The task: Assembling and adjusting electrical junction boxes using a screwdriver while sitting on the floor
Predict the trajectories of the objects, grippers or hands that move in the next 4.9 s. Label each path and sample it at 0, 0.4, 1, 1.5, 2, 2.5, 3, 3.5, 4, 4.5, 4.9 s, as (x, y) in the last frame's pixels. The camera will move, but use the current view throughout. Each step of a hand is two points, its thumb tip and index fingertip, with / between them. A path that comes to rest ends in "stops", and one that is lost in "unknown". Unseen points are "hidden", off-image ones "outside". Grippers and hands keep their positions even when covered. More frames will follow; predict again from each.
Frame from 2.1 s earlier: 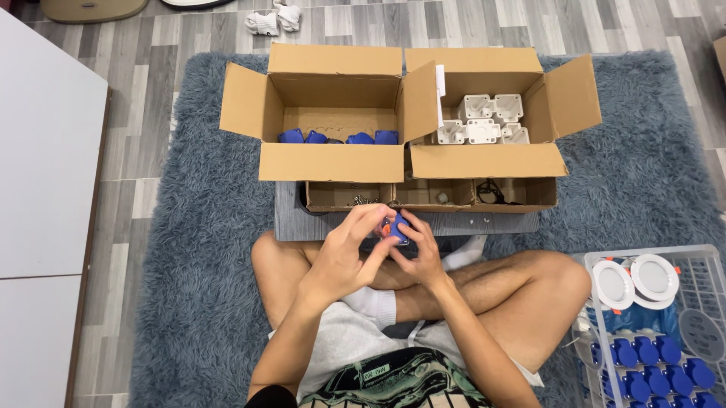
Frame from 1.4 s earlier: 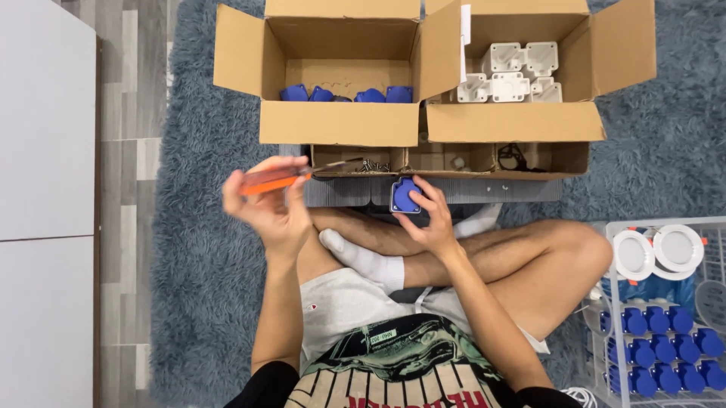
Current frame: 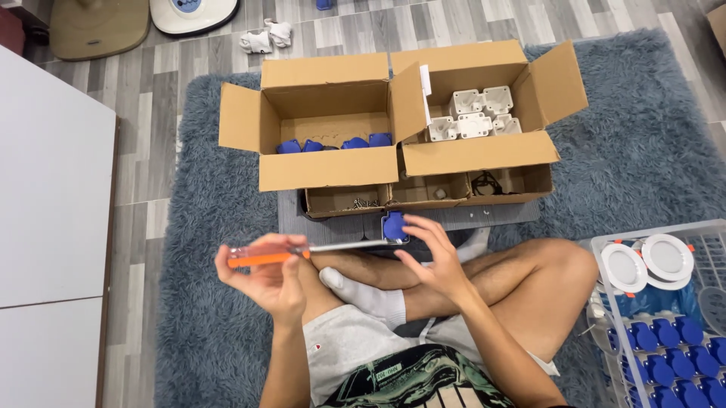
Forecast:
orange-handled screwdriver: (289, 254) (305, 260) (303, 260) (307, 258) (310, 257) (311, 258) (313, 257) (286, 243) (294, 233) (315, 221) (345, 206)
small metal screw: hidden (399, 259) (402, 257) (407, 257) (406, 256) (404, 258) (401, 256) (361, 228) (356, 226) (369, 227) hidden
left hand: (296, 251)/(221, 249) (319, 262)/(247, 248) (315, 260)/(245, 247) (319, 260)/(248, 245) (323, 261)/(261, 243) (326, 263)/(267, 243) (330, 263)/(271, 242) (300, 244)/(228, 236) (308, 236)/(248, 218) (331, 228)/(281, 200) (360, 213)/(322, 180)
right hand: (397, 252)/(402, 228) (404, 262)/(394, 254) (406, 266)/(404, 263) (417, 255)/(415, 249) (415, 260)/(411, 252) (412, 264)/(410, 255) (408, 263)/(408, 257) (386, 245)/(388, 232) (381, 242)/(381, 242) (380, 246)/(386, 247) (381, 244)/(386, 247)

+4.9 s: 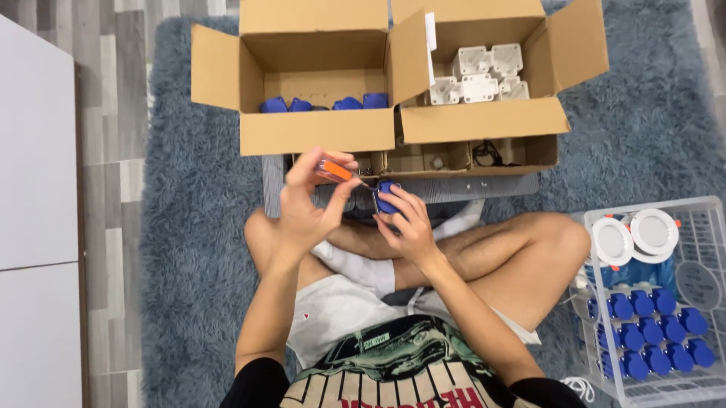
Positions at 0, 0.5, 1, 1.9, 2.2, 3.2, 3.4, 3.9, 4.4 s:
orange-handled screwdriver: (339, 172) (365, 163) (364, 167) (367, 173) (365, 174) (368, 164) (367, 162) (367, 162) (372, 165)
left hand: (355, 180)/(315, 142) (384, 170)/(370, 138) (377, 173)/(369, 141) (380, 182)/(372, 148) (359, 172)/(374, 142) (376, 174)/(374, 136) (374, 172)/(374, 135) (372, 169)/(371, 131) (370, 171)/(376, 136)

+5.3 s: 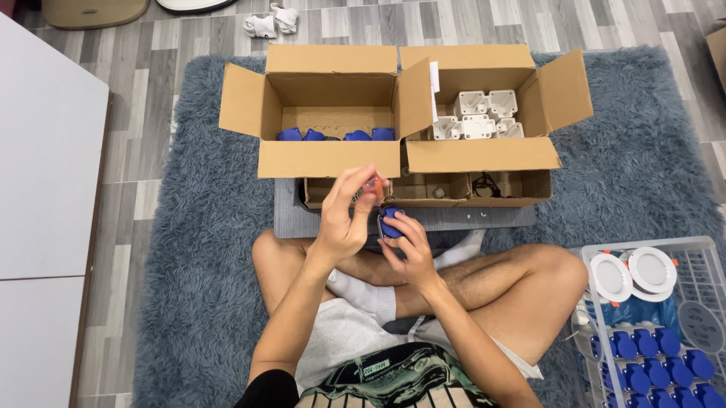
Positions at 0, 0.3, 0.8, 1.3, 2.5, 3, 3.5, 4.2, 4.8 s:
white junction box with blue cover: (390, 222) (391, 222) (390, 222) (390, 221) (391, 220) (391, 219) (391, 218) (390, 216) (392, 204)
orange-handled screwdriver: (374, 189) (374, 192) (371, 191) (372, 190) (372, 186) (375, 193) (374, 191) (360, 244) (370, 336)
left hand: (375, 194)/(379, 165) (386, 200)/(377, 167) (381, 199)/(376, 166) (376, 197)/(376, 167) (368, 192)/(371, 162) (368, 194)/(376, 166) (380, 200)/(370, 163) (373, 242)/(340, 201) (383, 324)/(373, 324)
right hand: (379, 239)/(384, 241) (379, 239)/(384, 241) (379, 238)/(385, 240) (379, 238)/(384, 240) (378, 236)/(384, 239) (379, 236)/(384, 238) (379, 235)/(385, 237) (381, 231)/(387, 233) (378, 213)/(394, 185)

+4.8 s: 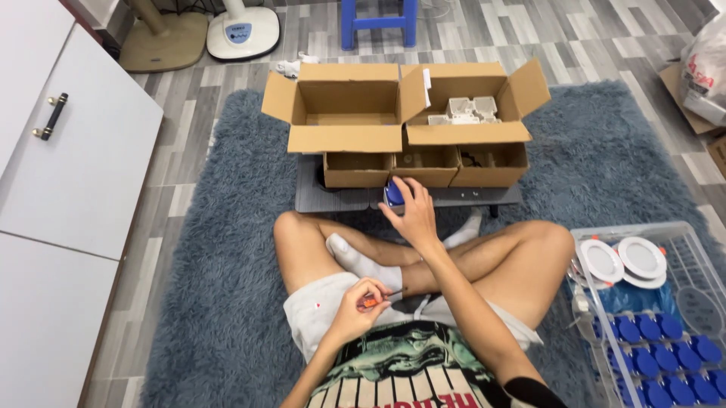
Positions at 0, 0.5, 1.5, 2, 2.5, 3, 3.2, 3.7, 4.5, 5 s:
white junction box with blue cover: (395, 196) (408, 219) (397, 284) (398, 279) (393, 280) (395, 276) (394, 273) (391, 274) (392, 272) (396, 270)
orange-handled screwdriver: (373, 300) (365, 314) (390, 309) stops
left hand: (387, 305)/(377, 303) (376, 316)/(375, 312) (389, 284)/(391, 269) (395, 304)/(388, 259) (392, 284)/(393, 265) (396, 297)/(390, 263) (394, 280)/(389, 255) (402, 291)/(391, 260) (390, 276)/(387, 257) (399, 290)/(384, 254)
right hand: (382, 205)/(396, 178) (401, 228)/(416, 199) (397, 299)/(398, 268) (400, 282)/(399, 260) (395, 296)/(398, 261) (401, 275)/(399, 261) (394, 281)/(400, 253) (400, 272)/(398, 255) (394, 288)/(396, 253) (399, 278)/(401, 251)

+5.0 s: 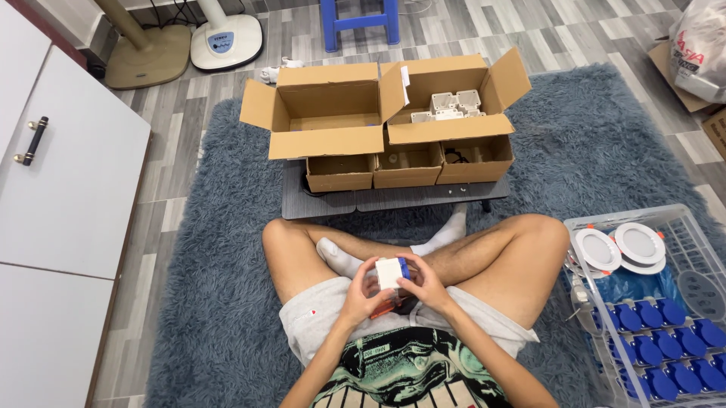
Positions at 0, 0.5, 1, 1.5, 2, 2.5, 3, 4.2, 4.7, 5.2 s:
left hand: (396, 293)/(379, 258) (397, 291)/(384, 262) (387, 283)/(381, 260) (391, 288)/(378, 258) (387, 284)/(381, 265) (396, 294)/(382, 272) (390, 284)/(378, 262) (397, 292)/(381, 260) stops

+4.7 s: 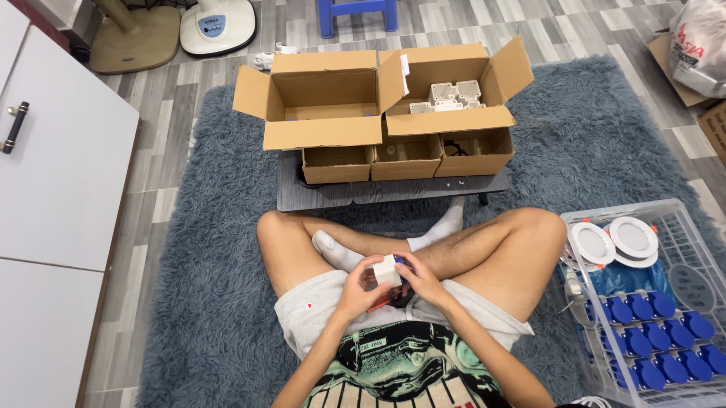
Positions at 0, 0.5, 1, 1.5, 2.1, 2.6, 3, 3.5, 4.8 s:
white junction box with blue cover: (388, 271) (388, 273) (392, 269) (390, 272) (391, 270) (392, 276) (391, 272) (435, 270) hidden
left hand: (395, 285)/(384, 259) (383, 276)/(381, 257) (395, 290)/(384, 260) (394, 290)/(383, 256) (382, 276)/(379, 253) (396, 296)/(383, 259) (380, 276)/(382, 259) (416, 293)/(417, 269) (386, 303)/(389, 286)
right hand: (396, 265)/(391, 253) (392, 280)/(390, 254) (394, 271)/(392, 253) (389, 286)/(389, 259) (394, 274)/(392, 254) (399, 266)/(392, 255) (391, 291)/(393, 259) (443, 278)/(441, 248) (655, 316)/(652, 301)

